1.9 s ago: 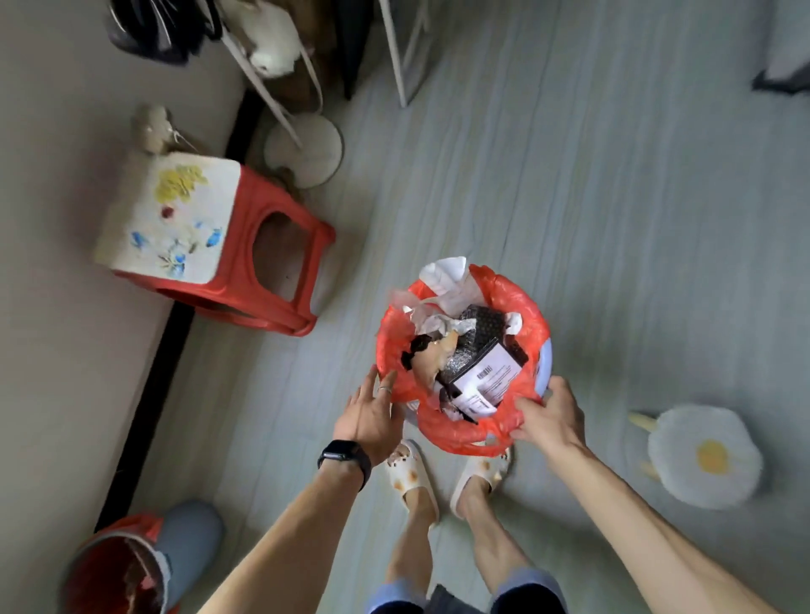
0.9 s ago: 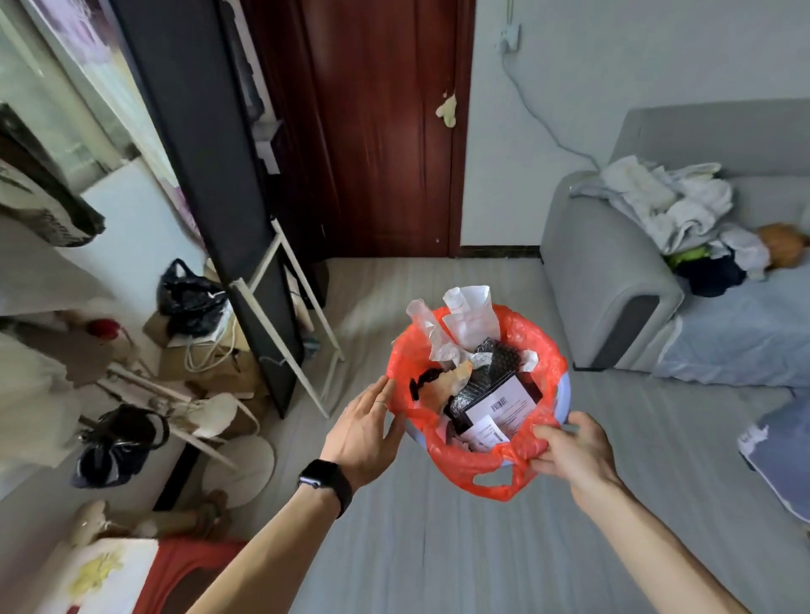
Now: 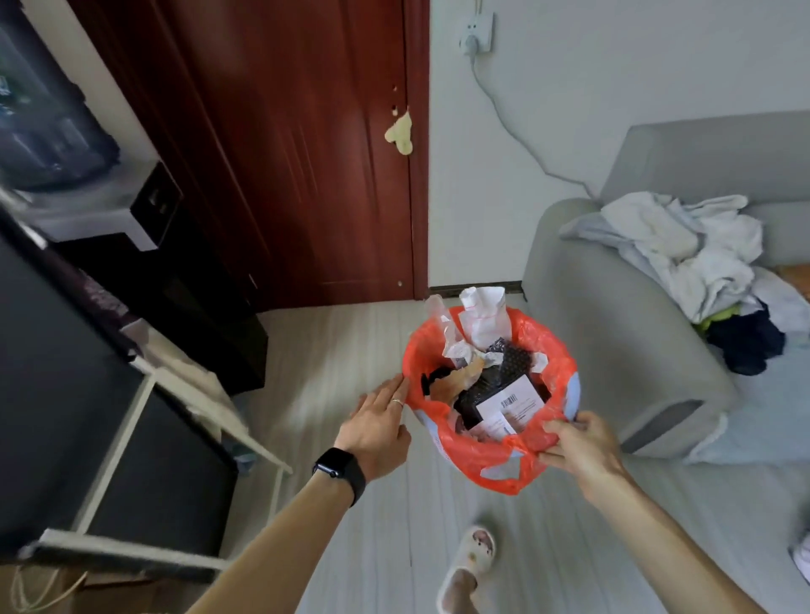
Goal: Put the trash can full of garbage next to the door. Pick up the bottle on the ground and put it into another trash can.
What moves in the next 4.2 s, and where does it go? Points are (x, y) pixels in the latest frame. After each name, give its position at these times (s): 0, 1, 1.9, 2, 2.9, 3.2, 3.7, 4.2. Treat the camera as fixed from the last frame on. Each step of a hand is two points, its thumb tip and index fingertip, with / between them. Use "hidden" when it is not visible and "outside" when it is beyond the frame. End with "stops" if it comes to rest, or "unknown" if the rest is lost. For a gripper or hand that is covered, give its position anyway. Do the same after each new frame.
full trash can with red bag: (491, 389) (498, 222) (505, 279) (506, 283) (509, 241) (509, 241) hidden hidden
left hand: (399, 419)/(403, 368) (443, 233)/(447, 223) (466, 232)/(482, 214) (464, 233)/(480, 216) (469, 205)/(467, 204) (438, 163)/(433, 163) (382, 197)/(365, 195) (534, 504)/(498, 545)
right hand: (546, 428)/(551, 423) (519, 238)/(526, 239) (517, 294)/(522, 298) (515, 300)/(522, 303) (490, 200)/(487, 206) (467, 133)/(462, 135) (409, 140)/(399, 139) (446, 353)/(427, 368)

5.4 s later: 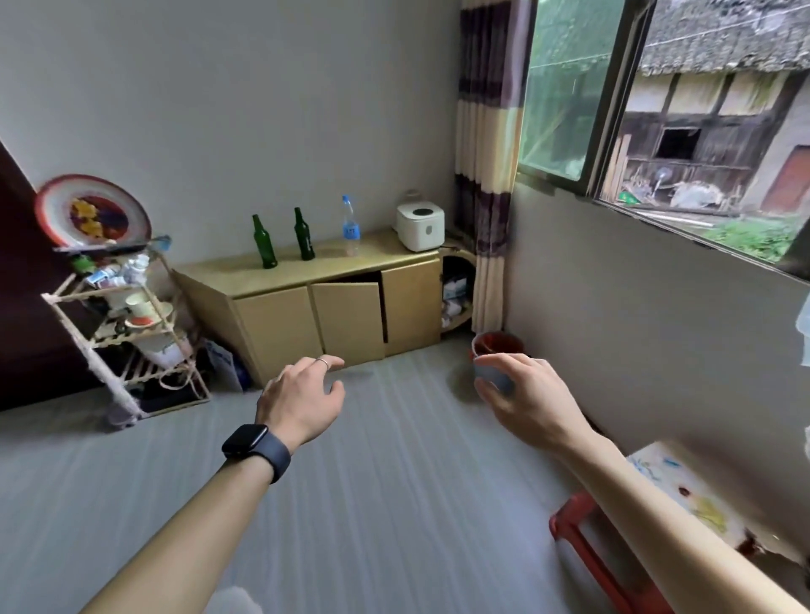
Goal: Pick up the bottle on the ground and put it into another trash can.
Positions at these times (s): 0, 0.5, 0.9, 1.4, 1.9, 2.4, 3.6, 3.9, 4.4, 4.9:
green glass bottle: (263, 243) (263, 243) (263, 243) (263, 243) (263, 243) (268, 243) (447, 273) (475, 286) (492, 309) (488, 331)
green glass bottle: (304, 235) (304, 235) (304, 235) (304, 235) (304, 235) (305, 236) (463, 276) (489, 285) (506, 309) (501, 334)
left hand: (338, 380)/(341, 361) (313, 256)/(315, 249) (298, 213)/(298, 208) (270, 199)/(268, 195) (260, 209)/(253, 202) (268, 217)/(265, 218) (453, 247)/(449, 249) (478, 265)/(477, 267) (493, 293)/(491, 295) (488, 322)/(487, 321)
right hand: (476, 384)/(473, 363) (395, 246)/(396, 240) (359, 201)/(358, 196) (324, 184)/(325, 177) (291, 200)/(297, 192) (300, 210)/(307, 213) (466, 250)/(469, 255) (492, 263)/(494, 267) (509, 293)/(511, 296) (499, 323)/(504, 326)

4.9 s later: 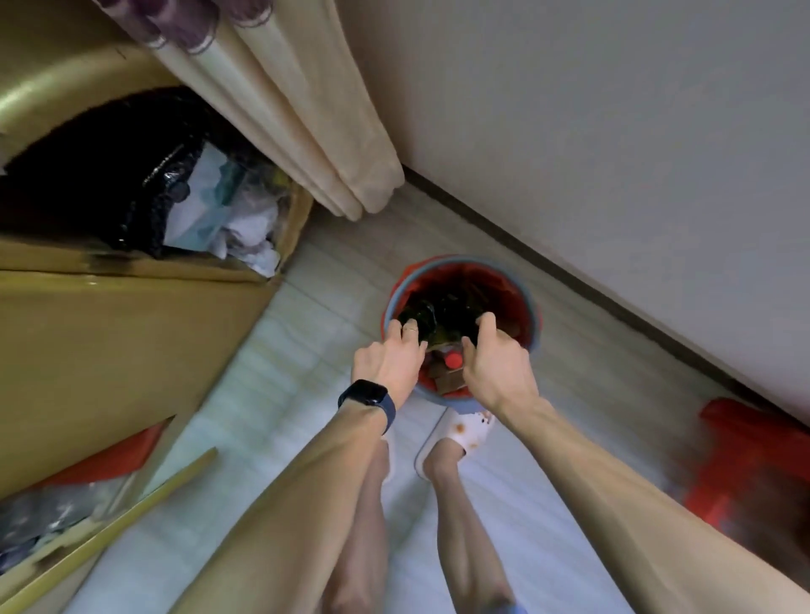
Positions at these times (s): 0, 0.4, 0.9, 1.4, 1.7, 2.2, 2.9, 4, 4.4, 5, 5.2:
green glass bottle: (461, 313) (436, 305) stops
clear plastic bottle with blue cap: outside outside outside outside outside outside outside outside outside outside (556, 573)
left hand: (423, 339)/(408, 314) (409, 338)/(403, 315) (390, 345)/(407, 321) (362, 397)/(374, 359) (287, 465)/(316, 392) unknown
right hand: (465, 336)/(477, 328) (440, 336)/(448, 324) (432, 326)/(438, 311) (433, 404)/(431, 366) (380, 528)/(375, 462) unknown

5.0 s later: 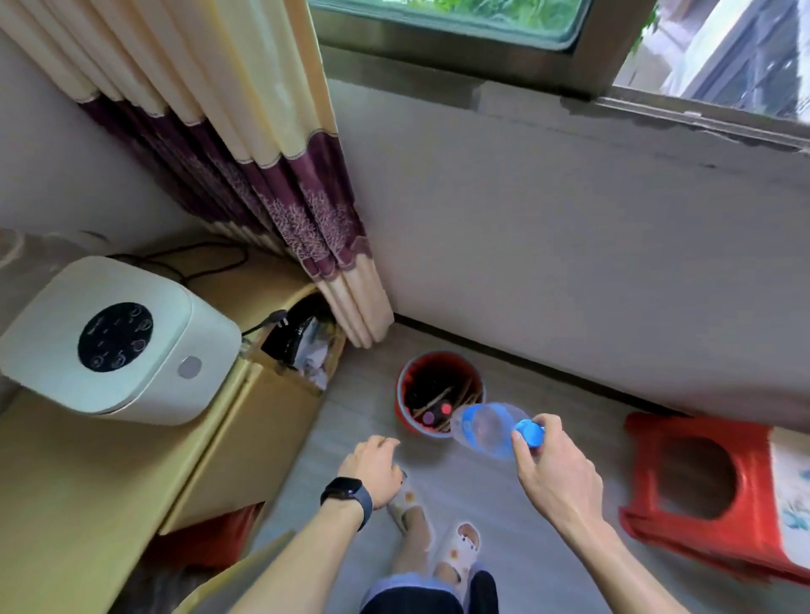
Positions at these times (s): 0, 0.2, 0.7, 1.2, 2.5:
clear plastic bottle with blue cap: (491, 429) (478, 388) (452, 361) (442, 358) (455, 374)
left hand: (397, 461)/(398, 436) (400, 430)/(399, 409) (400, 408)/(398, 394) (408, 409)/(396, 383) (421, 419)/(404, 386)
right hand: (520, 432)/(534, 429) (502, 398)/(517, 397) (460, 368)/(475, 370) (443, 344)/(454, 344) (469, 404)/(493, 396)

